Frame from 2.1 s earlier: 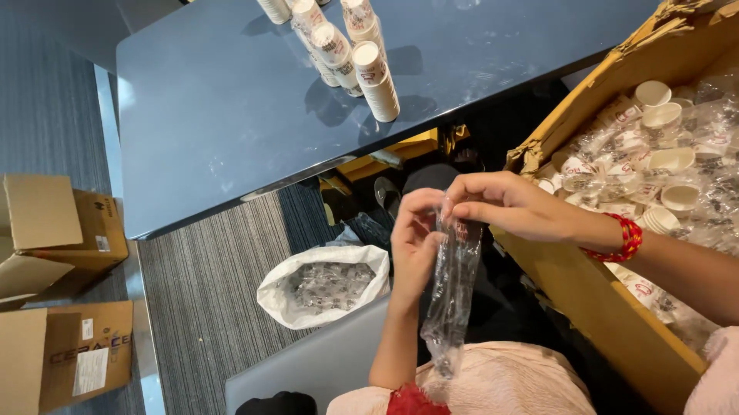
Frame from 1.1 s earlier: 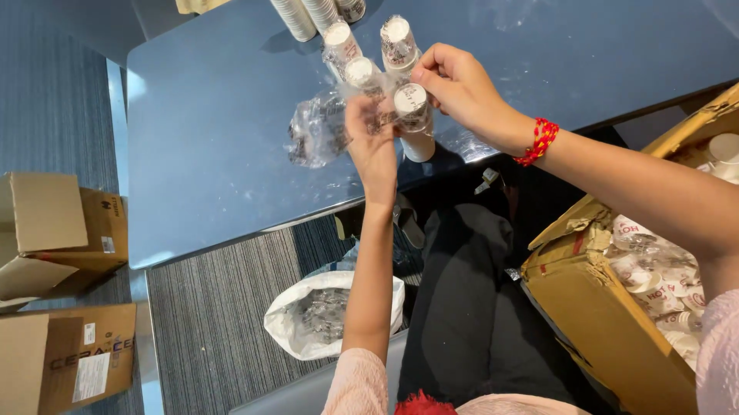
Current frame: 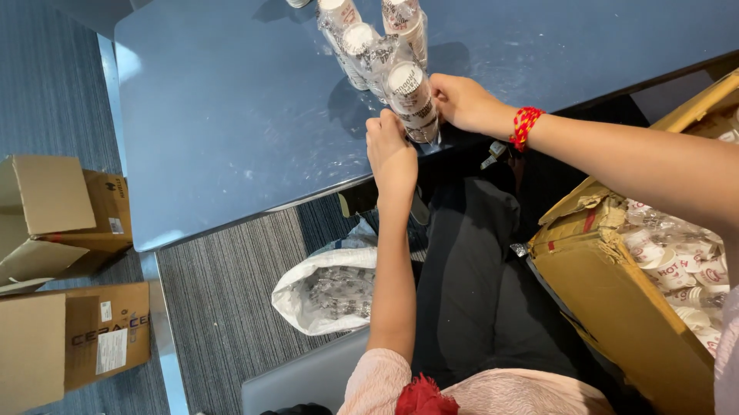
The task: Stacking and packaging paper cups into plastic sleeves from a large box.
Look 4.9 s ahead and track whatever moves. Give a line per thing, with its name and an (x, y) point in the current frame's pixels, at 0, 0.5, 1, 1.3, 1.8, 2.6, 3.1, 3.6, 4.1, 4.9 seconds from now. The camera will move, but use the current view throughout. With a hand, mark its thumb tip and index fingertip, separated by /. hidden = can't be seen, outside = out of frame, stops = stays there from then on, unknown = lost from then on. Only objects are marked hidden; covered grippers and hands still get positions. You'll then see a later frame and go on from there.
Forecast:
clear printed plastic sleeve: (404, 86) (418, 159) (499, 364) (540, 366) (546, 356) (558, 356) (535, 339) (570, 388) (505, 360) (579, 385)
tall stack of paper cups: (413, 101) (419, 152) (485, 331) (522, 326) (528, 316) (544, 329) (524, 322) (560, 369) (497, 339) (563, 362)
left hand: (399, 136)/(396, 122) (413, 132)/(403, 124) (470, 265)/(470, 265) (495, 288)/(498, 288) (551, 307)/(493, 253) (559, 312)/(485, 264) (544, 305)/(499, 262) (544, 318)/(530, 303) (413, 288)/(405, 269) (408, 292)/(432, 278)
right hand: (433, 103)/(431, 98) (427, 107)/(433, 102) (505, 325)/(492, 288) (543, 336)/(529, 325) (555, 335)/(560, 334) (560, 323)/(567, 330) (529, 351)/(528, 317) (550, 339)/(540, 331) (524, 362)/(488, 306) (563, 363)/(587, 355)

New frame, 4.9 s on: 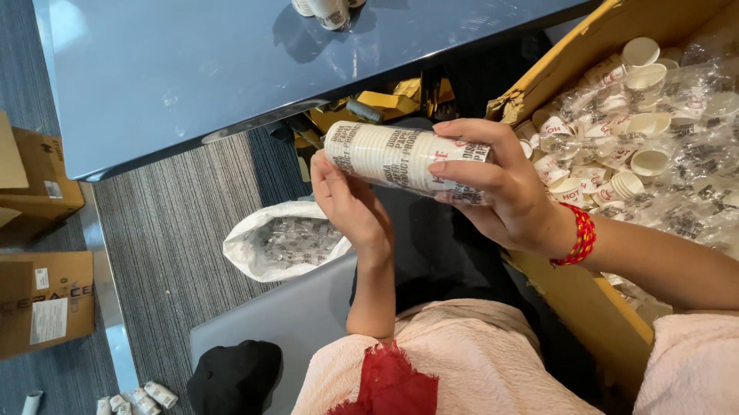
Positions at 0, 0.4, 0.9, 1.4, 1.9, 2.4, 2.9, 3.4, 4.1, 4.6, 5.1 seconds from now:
clear printed plastic sleeve: (406, 160) (432, 160) (433, 161) (286, 21) (280, 9) stops
tall stack of paper cups: (406, 160) (432, 160) (433, 161) (286, 21) (280, 9) stops
left hand: (317, 165)/(340, 155) (350, 157)/(359, 150) (454, 162)/(411, 117) (310, 42)/(275, 31) (344, 63)/(289, 52) (546, 226)/(551, 208) (548, 209)/(542, 202) (547, 212)/(540, 204) stops
right hand: (434, 199)/(437, 169) (458, 210)/(457, 190) (445, 201)/(435, 187) (438, 200)/(452, 161) (443, 188)/(444, 155) (556, 173)/(565, 162) (532, 203)/(524, 185) (515, 200)/(515, 187) stops

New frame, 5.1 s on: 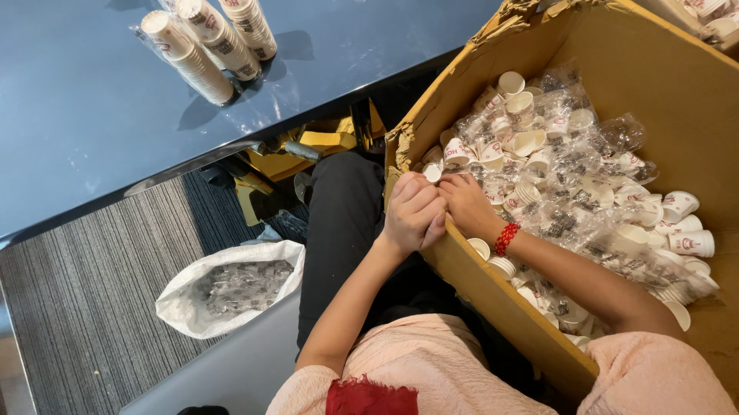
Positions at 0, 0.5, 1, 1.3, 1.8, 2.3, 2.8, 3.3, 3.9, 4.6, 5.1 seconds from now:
short stack of white paper cups: hidden hidden hidden hidden hidden hidden (545, 128) (565, 132) (531, 136) (525, 153) (504, 155)
heap of crumpled clear plastic wrappers: (572, 190) (572, 190) (586, 159) (593, 193) (597, 201) (602, 175) stops
left hand: (449, 211)/(442, 206) (448, 210)/(443, 205) (454, 217)/(449, 209) (453, 215)/(448, 207) (453, 217)/(446, 209) (453, 221)/(447, 213) (447, 220)/(441, 215) (450, 221)/(442, 216) (451, 220)/(443, 215) (452, 228)/(445, 219) (451, 228)/(442, 221)
right hand: (437, 207)/(438, 198) (439, 208)/(438, 196) (508, 127)/(510, 122) (563, 135)/(573, 115) (564, 136)/(570, 117) (507, 193)/(510, 187) (545, 161)/(548, 148) (568, 136)/(575, 126) (523, 144)/(530, 146) (525, 150)/(535, 157) (495, 168)/(509, 166)

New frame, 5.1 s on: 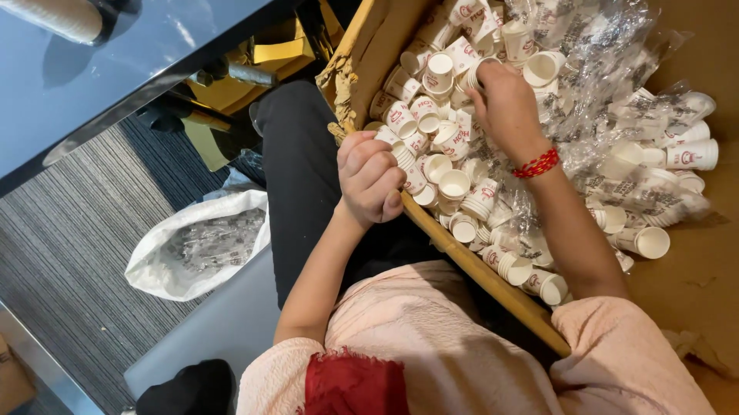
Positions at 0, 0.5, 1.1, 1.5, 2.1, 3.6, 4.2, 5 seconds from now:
short stack of white paper cups: (477, 76) (472, 81) (483, 24) (463, 56) (491, 2) outside outside outside
right hand: (466, 93)/(483, 90) (463, 100)/(479, 84) (480, 33)/(494, 31) (447, 74)/(467, 66) (483, 10)/outside (587, 15)/outside (565, 8)/outside (511, 13)/outside

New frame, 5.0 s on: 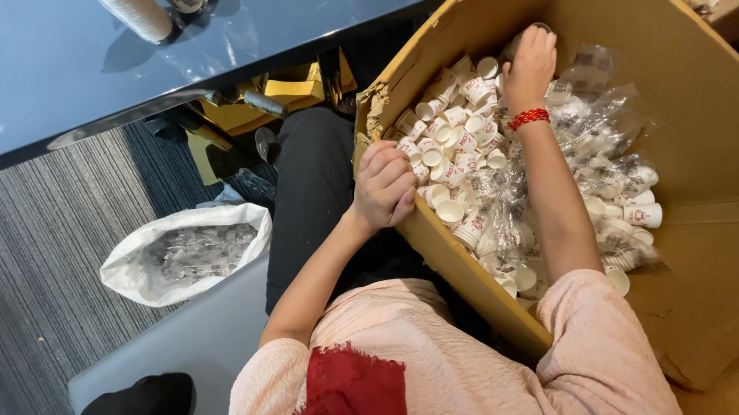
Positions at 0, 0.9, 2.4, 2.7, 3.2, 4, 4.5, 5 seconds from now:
short stack of white paper cups: (522, 41) (458, 104) (515, 149) (514, 142) (479, 138) (491, 168) (484, 170) (489, 163)
white paper cup with red print: hidden hidden hidden hidden hidden hidden (509, 135) (525, 129)
left hand: (417, 189)/(412, 180) (420, 197)/(415, 187) (472, 198)/(463, 121) (492, 188)/(513, 103) (473, 169)/(488, 98) (465, 176)/(502, 135) (469, 188)/(495, 146) (479, 191)/(493, 132)
right hand: (511, 64)/(530, 31) (443, 123)/(470, 107) (490, 177)/(540, 140) (517, 171)/(542, 128) (467, 171)/(456, 155) (425, 176)/(416, 150) (497, 163)/(499, 114) (512, 156)/(524, 96)

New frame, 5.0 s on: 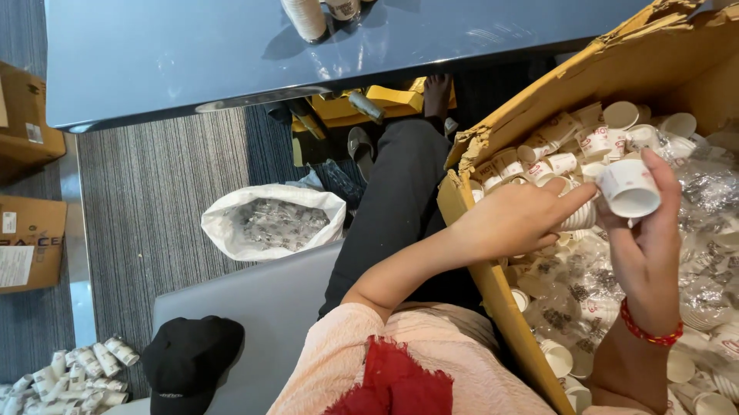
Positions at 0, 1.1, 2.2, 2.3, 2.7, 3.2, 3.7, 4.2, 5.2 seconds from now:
short stack of white paper cups: (575, 212) (571, 204) (590, 205) (586, 207) (569, 204) (567, 210) (568, 213) (568, 223) (569, 196)
white paper cup with red print: (628, 188) (618, 211) hidden hidden hidden hidden hidden hidden hidden
white paper cup with red print: hidden hidden hidden hidden hidden hidden (609, 205) (599, 219) hidden
left hand: (554, 237)/(590, 182) (560, 216)/(615, 165) (557, 236)/(618, 175) (559, 238)/(619, 176) (559, 232)/(610, 181) (555, 241)/(595, 192) (546, 235)/(600, 180) (544, 243)/(620, 202) (577, 221)/(601, 158)
right hand: (605, 211)/(638, 154) (600, 218)/(612, 197) (639, 185)/(629, 198) (642, 186)/(624, 198) (624, 198)/(588, 189) (502, 229)/(500, 203) (605, 199)/(607, 184) (574, 209)/(595, 181) (544, 219)/(546, 214)

